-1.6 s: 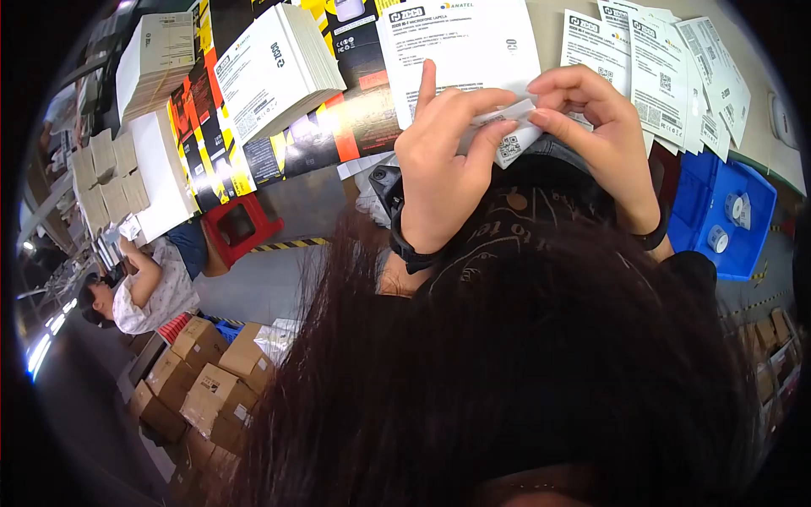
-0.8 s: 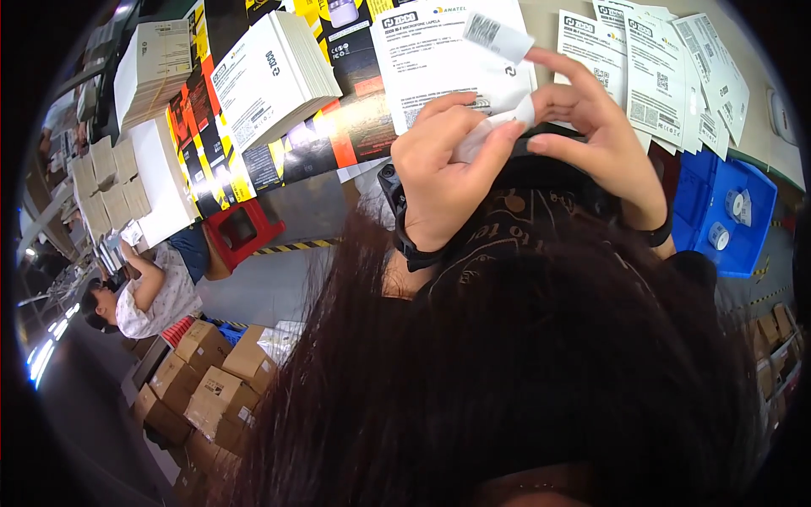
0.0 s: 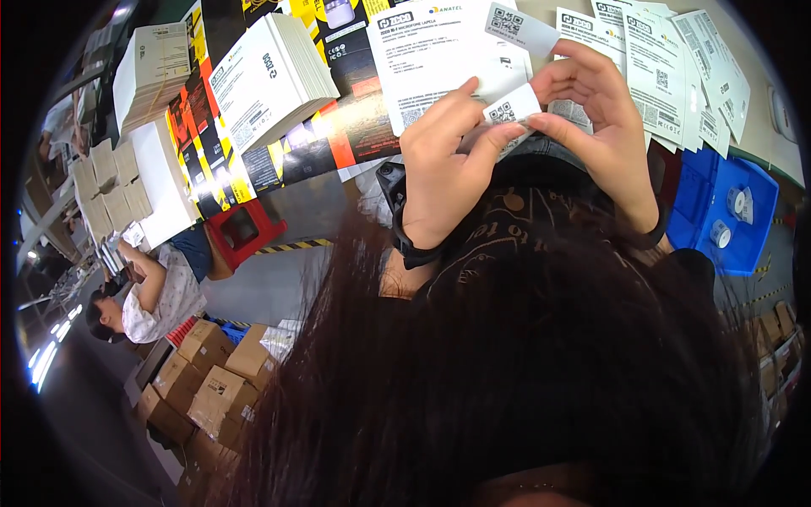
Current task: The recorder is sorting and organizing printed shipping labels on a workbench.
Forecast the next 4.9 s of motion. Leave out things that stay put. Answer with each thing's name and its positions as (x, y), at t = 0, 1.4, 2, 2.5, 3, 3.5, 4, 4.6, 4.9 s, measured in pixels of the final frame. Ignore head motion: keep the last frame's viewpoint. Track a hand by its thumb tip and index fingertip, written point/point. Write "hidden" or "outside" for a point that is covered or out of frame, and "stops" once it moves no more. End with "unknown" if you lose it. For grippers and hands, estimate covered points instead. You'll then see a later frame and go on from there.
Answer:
white sticker backing strip: (509, 119) (514, 135) (520, 137) (519, 150) (493, 139) (501, 129) (509, 127) (498, 131) (483, 139)
QR code sticker: (521, 29) (523, 33) (525, 44) (607, 48) (590, 31) (568, 12) (584, 7) (584, 3) hidden
QR code sticker: (511, 108) (514, 125) (520, 125) (560, 75) (501, 16) (472, 48) (503, 42) (512, 38) outside
QR code sticker: hidden hidden hidden hidden hidden (504, 128) (519, 120) (515, 124) (609, 47)
left hand: (512, 125)/(490, 118) (537, 140)/(514, 132) (546, 145)/(518, 136) (541, 145)/(525, 142) (523, 130)/(511, 126) (513, 121)/(503, 99) (511, 125)/(497, 118) (529, 130)/(506, 118) (499, 134)/(481, 133)
right hand: (533, 116)/(545, 39) (546, 115)/(552, 41) (546, 114)/(551, 49) (592, 83)/(613, 34) (546, 133)/outside (518, 139)/(562, 17) (535, 129)/(583, 12) (547, 121)/outside (616, 73)/(664, 2)

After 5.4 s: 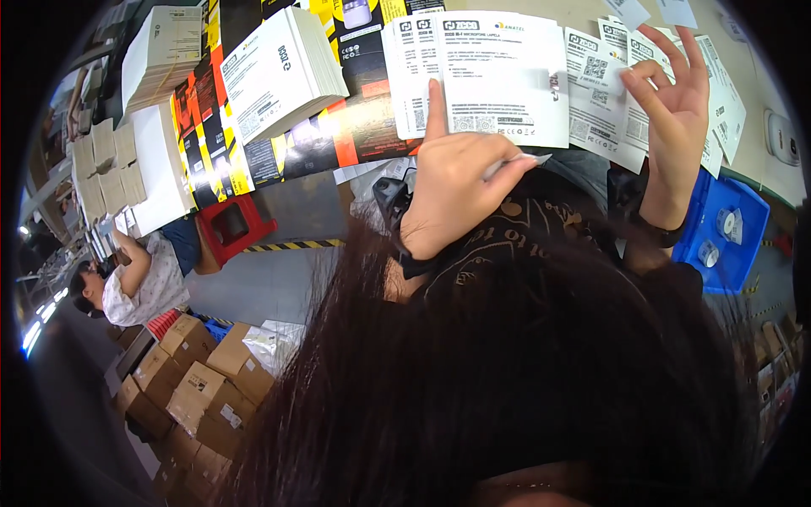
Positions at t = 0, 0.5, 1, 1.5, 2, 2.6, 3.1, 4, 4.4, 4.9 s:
QR code sticker: (677, 11) (689, 29) hidden hidden hidden hidden hidden hidden hidden hidden
QR code sticker: (629, 10) (650, 25) hidden hidden hidden hidden (563, 37) (517, 69) stops
QR code sticker: (606, 72) (622, 78) (559, 88) (558, 88) (557, 84) hidden hidden hidden hidden hidden
white printed card: (504, 79) (547, 81) (554, 88) (554, 88) (554, 88) (561, 89) (604, 89) (604, 89) (604, 89) hidden
white printed card: (432, 63) (480, 76) (476, 81) (476, 81) (476, 81) (476, 81) (476, 81) (476, 81) (476, 81) (503, 76)
white printed card: (411, 76) (448, 77) stops
left hand: (524, 160)/(506, 162) (554, 186)/(540, 187) (554, 191)/(538, 189) (551, 190)/(536, 189) (549, 187)/(536, 187) (533, 190)/(518, 190) (530, 194)/(518, 191) stops
right hand: (629, 74)/(664, 28) (646, 85)/(680, 46) (600, 107)/(641, 24) (592, 103)/(634, 17) (546, 84)/(609, 19) (518, 107)/(539, 33) (567, 78)/(604, 22) (565, 89)/(587, 17) (553, 84)/(581, 16) (540, 67)/(560, 22)

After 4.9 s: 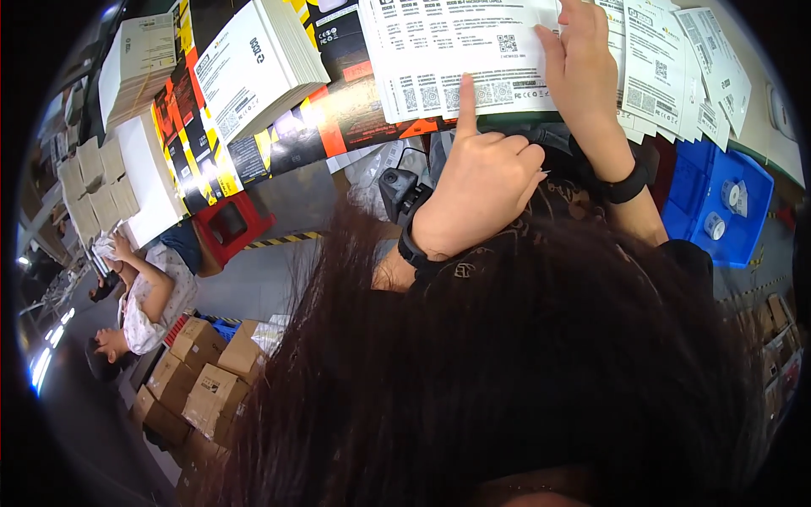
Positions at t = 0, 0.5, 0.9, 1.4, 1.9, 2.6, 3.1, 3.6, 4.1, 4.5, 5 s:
white sticker backing strip: hidden hidden hidden hidden hidden hidden hidden (537, 144) (489, 109) (507, 110) (507, 117)
QR code sticker: hidden (523, 9) (499, 27) (492, 42) stops
white printed card: (499, 51) (544, 49) hidden hidden hidden hidden hidden hidden hidden hidden hidden
left hand: (531, 174)/(520, 170) (521, 172)/(504, 171) (521, 172)/(506, 173) (521, 171)/(507, 172) (519, 172)/(505, 171) (518, 170)/(506, 167) (513, 164)/(505, 165) (529, 149)/(512, 152) (499, 102)/(485, 100) (502, 101)/(494, 94) (494, 89)/(482, 102)
right hand: (539, 40)/outside (509, 108)/(496, 29) (524, 36)/(532, 22) (512, 47)/(516, 48) (509, 48)/(513, 51) (484, 58)/(529, 56) (501, 39)/(523, 30) (527, 69)/(531, 55) (519, 118)/(511, 96) (523, 113)/(518, 93) (534, 98)/(531, 85)

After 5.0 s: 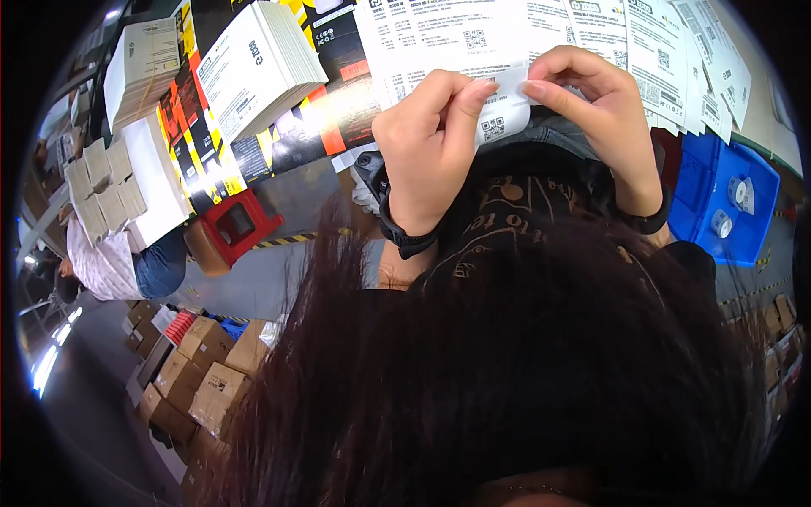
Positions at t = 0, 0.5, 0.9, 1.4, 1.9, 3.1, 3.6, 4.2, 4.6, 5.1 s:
white sticker backing strip: (502, 112) (504, 105) (493, 107) (482, 111) (483, 106) (506, 118) (493, 131) (496, 154) (501, 156) (505, 154)
QR code sticker: (507, 80) (534, 66) (596, 6) (480, 53) (486, 55) (516, 20) hidden hidden hidden hidden
QR code sticker: (502, 124) (528, 101) (516, 100) (512, 96) (507, 93) (514, 90) (504, 71) (490, 47) (482, 33) (473, 39)
white printed card: (469, 43) (469, 43) (469, 43) (469, 43) (469, 43) (469, 43) (469, 43) (535, 37) hidden hidden
left hand: (486, 82)/(475, 97) (518, 105)/(489, 103) (505, 107)/(483, 106) (495, 105)/(476, 106) (490, 93)/(474, 79) (515, 104)/(480, 121) (497, 127)/(470, 141) (491, 158)/(471, 165) stops
right hand: (529, 92)/(526, 79) (560, 70)/(557, 64) (598, 41)/(592, 15) (523, 98)/(510, 58) (518, 109)/(512, 60) (540, 82)/(536, 29) (552, 35)/outside (514, 52)/outside (505, 30)/outside (495, 36)/outside

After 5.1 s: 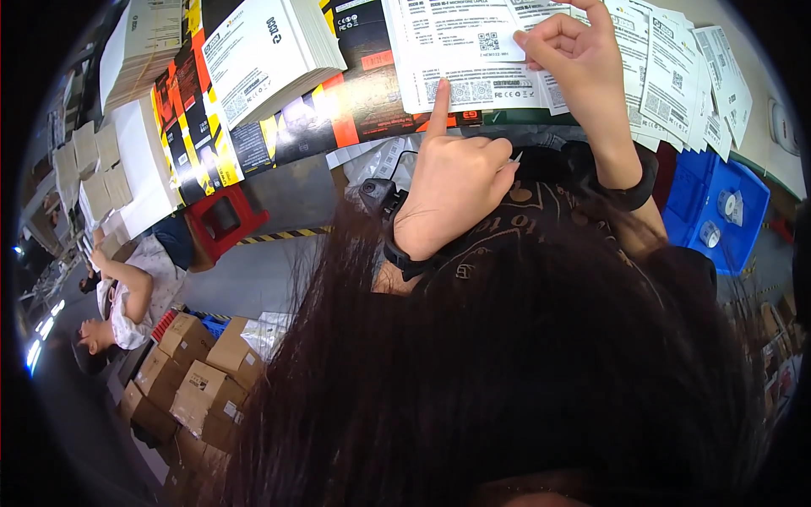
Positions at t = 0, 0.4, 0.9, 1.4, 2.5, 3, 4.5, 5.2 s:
white sticker backing strip: (517, 158) (514, 157) (515, 156) (513, 155) hidden (513, 152) (514, 112) (512, 124)
white printed card: (476, 48) (476, 48) (476, 48) (475, 48) (554, 27) hidden hidden hidden
left hand: (506, 164)/(487, 169) (504, 162)/(486, 168) (505, 162)/(486, 168) (505, 161)/(486, 167) (508, 160)/(493, 162) (507, 159)/(487, 167) (518, 127)/(499, 132) (504, 107)/(496, 105)
right hand: (526, 45)/outside (509, 40)/(537, 4) (505, 41)/outside (522, 34)/outside (503, 107)/(503, 25) (529, 42)/(526, 37) (526, 109)/(516, 26) (539, 95)/(548, 16)

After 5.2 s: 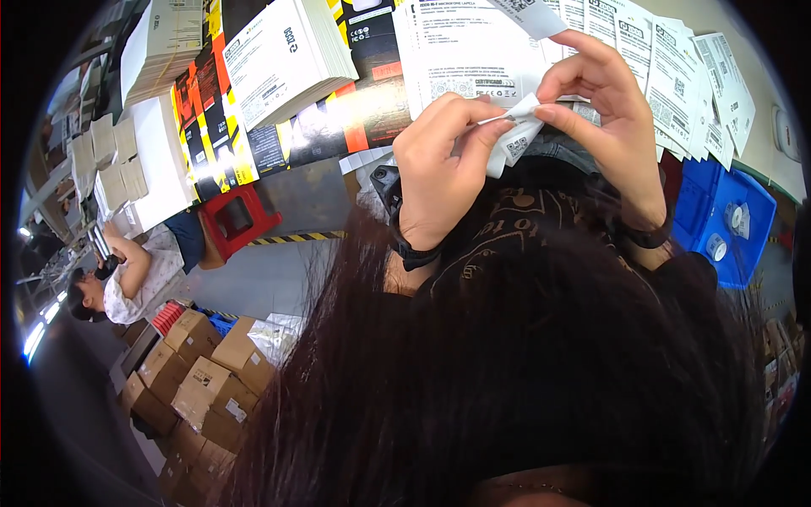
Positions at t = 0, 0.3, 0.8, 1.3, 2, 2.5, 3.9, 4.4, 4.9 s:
white sticker backing strip: (511, 134) (510, 142) (527, 136) (526, 121) (547, 126) (548, 124) (564, 133) (579, 142) hidden
QR code sticker: (528, 14) (521, 14) hidden (635, 10) (648, 15) hidden hidden hidden hidden
QR code sticker: (520, 109) (523, 118) (530, 70) (534, 22) (551, 26) (705, 42) hidden hidden hidden
fanned pile of printed cards: (654, 74) (654, 74) (654, 74) (654, 74) (654, 74) (654, 74) (637, 82) (634, 82) (645, 85)
left hand: (504, 118)/(497, 116) (517, 129)/(496, 130) (539, 141)/(529, 132) (533, 125)/(526, 117) (545, 126)/(533, 119) (548, 124)/(532, 120) (560, 134)/(547, 125) (570, 134)/(554, 130) (622, 144)/(613, 127)
right hand: (537, 107)/(546, 31) (540, 113)/(543, 36) (627, 60)/(703, 14) (563, 118)/(619, 16) (573, 122)/(630, 24) (673, 101)/(728, 68) (619, 101)/(653, 49) (729, 113)/(759, 106) (701, 86)/(731, 71)

